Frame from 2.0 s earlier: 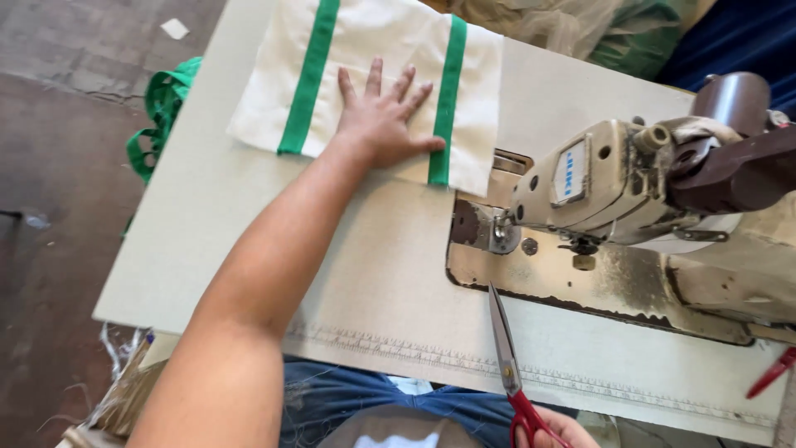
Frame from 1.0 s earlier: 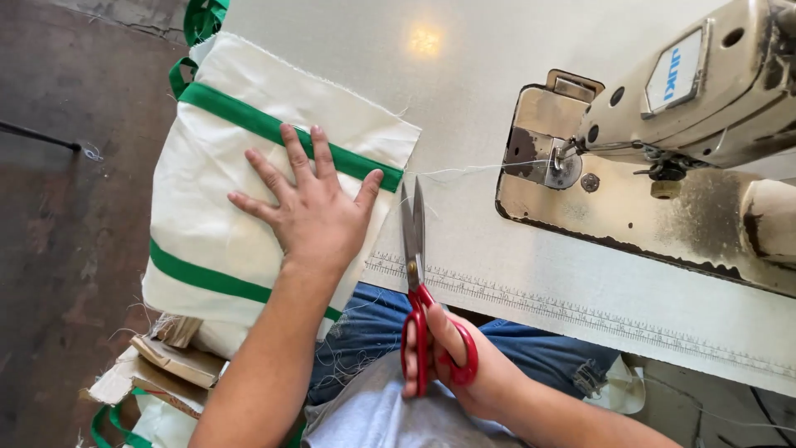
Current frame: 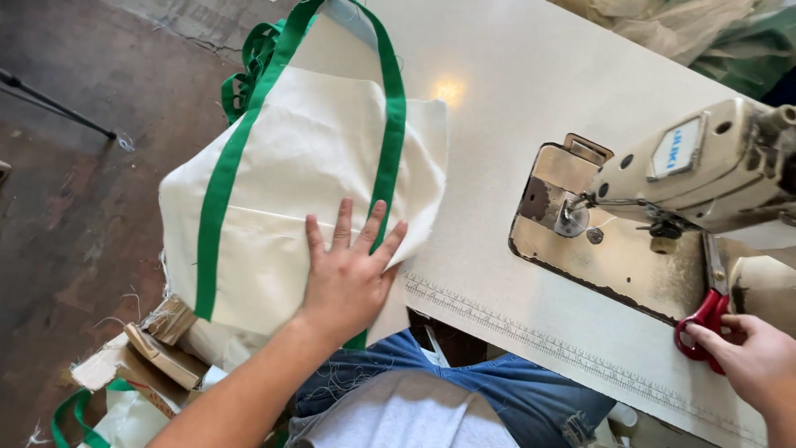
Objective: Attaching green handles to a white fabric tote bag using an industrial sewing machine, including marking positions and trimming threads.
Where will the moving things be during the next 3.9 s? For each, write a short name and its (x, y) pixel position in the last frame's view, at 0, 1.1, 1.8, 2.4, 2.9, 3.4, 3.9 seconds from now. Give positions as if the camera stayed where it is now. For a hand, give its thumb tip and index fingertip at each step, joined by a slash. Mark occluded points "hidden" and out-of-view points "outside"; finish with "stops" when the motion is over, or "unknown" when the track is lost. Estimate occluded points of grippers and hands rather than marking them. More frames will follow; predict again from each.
white tote bag panel with green handle: (305, 199) (312, 210) (286, 194) (279, 188) (280, 184) (306, 166) (419, 181)
left hand: (402, 268)/(406, 225) (383, 314)/(378, 270) (315, 247)/(290, 168) (315, 237)/(280, 162) (315, 235)/(280, 157) (350, 156)/(338, 124) (569, 349)/(568, 313)
right hand: (691, 325)/(718, 319) (515, 26)/(510, 58) (477, 59)/(460, 70) (463, 101)/(495, 102) (567, 67)/(556, 64) (474, 266)/(468, 265) (679, 340)/(673, 337)

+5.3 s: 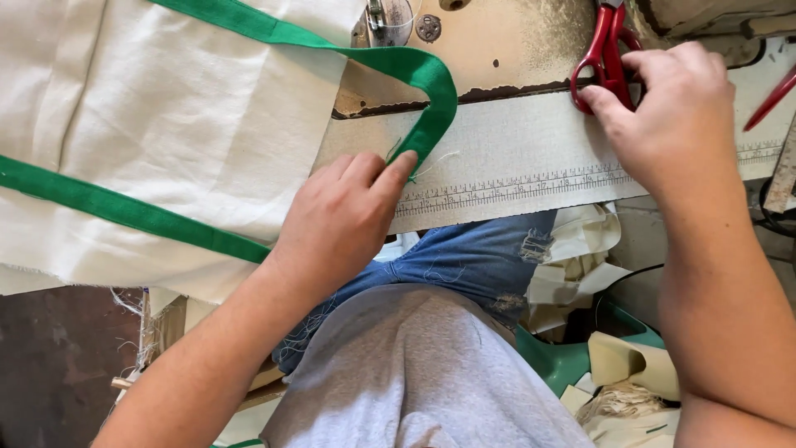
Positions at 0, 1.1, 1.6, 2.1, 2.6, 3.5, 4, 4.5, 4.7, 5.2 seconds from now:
white tote bag panel with green handle: (162, 137) (201, 136) (206, 134) (200, 141) (201, 143) (171, 126) (132, 208) outside outside (35, 134)
red-handled scissors: (607, 37) (488, 290) (474, 278) (493, 291) (474, 289) (631, 114) (601, 66) stops
left hand: (391, 183)/(410, 156) (399, 174)/(396, 179) (401, 173)/(399, 181) (394, 184)/(410, 161) (390, 185)/(397, 179) (319, 299)/(309, 211) outside outside (100, 62)/outside (174, 104)/(135, 21)
right hand: (588, 89)/(616, 63) (537, 320)/(507, 343) (513, 319)/(491, 336) (533, 328)/(515, 351) (524, 325)/(496, 345) (595, 173)/(637, 174) (578, 139)/(603, 89) (381, 42)/outside (384, 66)/(398, 69) (408, 102)/(404, 102)

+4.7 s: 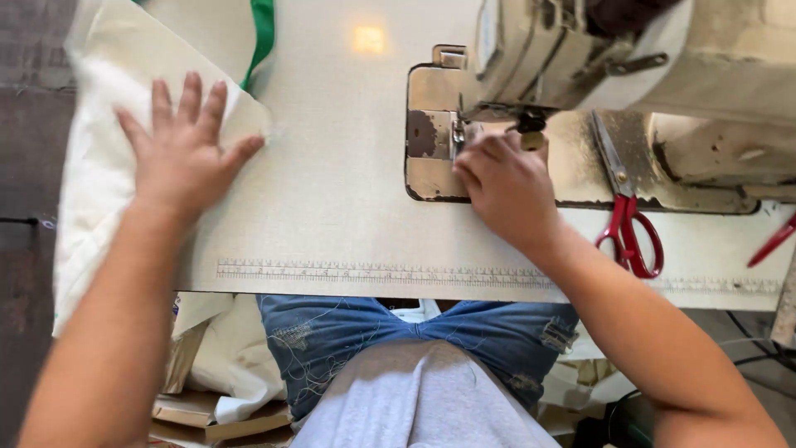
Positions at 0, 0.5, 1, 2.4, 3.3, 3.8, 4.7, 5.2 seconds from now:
white tote bag panel with green handle: (143, 137) (203, 175) (210, 201) (252, 205) (217, 192) (372, 244) stops
red-handled scissors: (624, 199) (624, 199) (624, 199) (476, 352) (463, 295) (649, 178) (654, 195) (654, 195)
left hand: (262, 134)/(221, 81) (303, 169)/(290, 111) (300, 132)/(256, 88) (390, 237)/(362, 159) (330, 227)/(302, 150) (496, 286)/(491, 208) unknown
right hand: (457, 168)/(467, 172) (473, 197)/(468, 196) (516, 220)/(554, 167) (489, 387)/(462, 389) (457, 326)/(471, 345) (630, 216)/(667, 188) outside outside

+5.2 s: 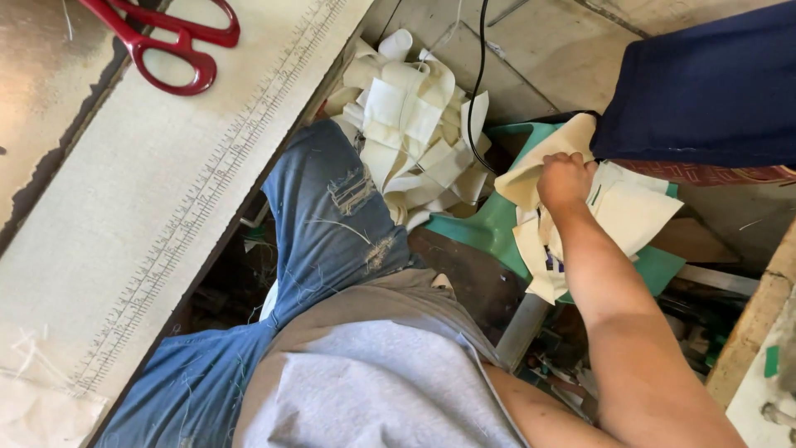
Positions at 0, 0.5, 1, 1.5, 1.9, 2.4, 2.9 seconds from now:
cream lining fabric sheet: (545, 162) (575, 179) (546, 153) (627, 200) (634, 198) outside outside
right hand: (546, 169)/(546, 167) (608, 214)/(599, 213) (511, 178)/(532, 190) (727, 220)/(714, 203) (658, 193)/(644, 176) outside outside

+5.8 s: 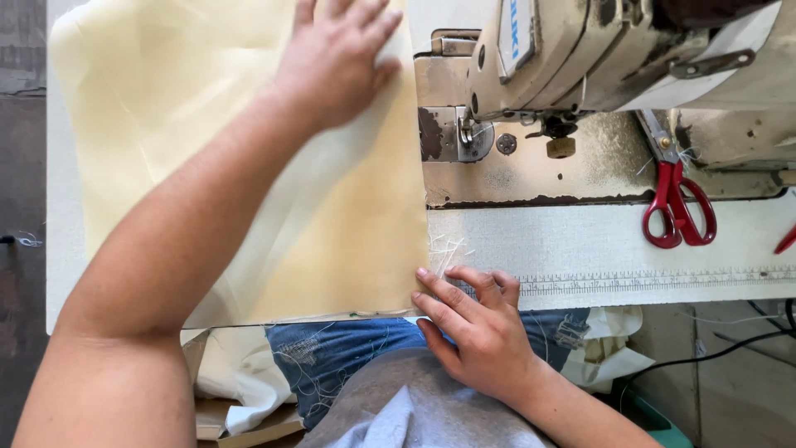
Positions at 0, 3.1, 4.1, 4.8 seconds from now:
cream lining fabric sheet: (249, 162) (325, 149) stops
left hand: (388, 54)/(388, 11) outside (222, 244)/(227, 252) (236, 304)/(239, 305)
right hand: (419, 314)/(415, 296) (504, 271)/(511, 262) (510, 249)/(533, 249) (490, 258)/(509, 246)

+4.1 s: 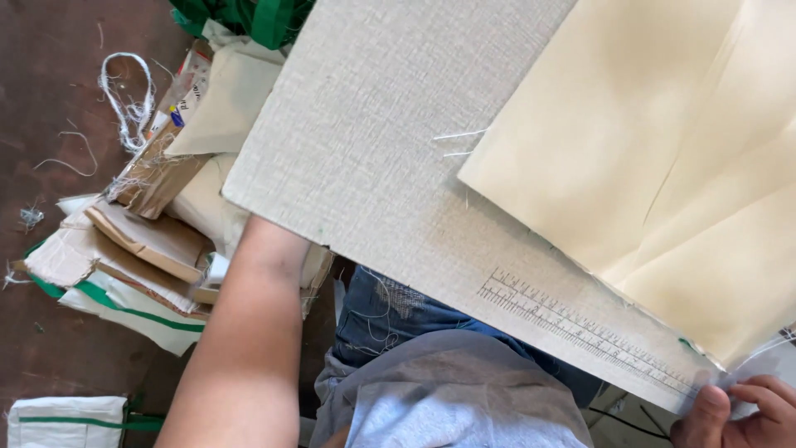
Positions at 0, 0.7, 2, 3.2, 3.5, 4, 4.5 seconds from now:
white fabric piece: hidden (304, 214) outside outside outside outside outside
left hand: (303, 87)/(300, 99) (294, 180)/(296, 182) outside outside unknown
right hand: (722, 379)/(737, 388) (732, 397)/(753, 395) outside outside outside outside outside

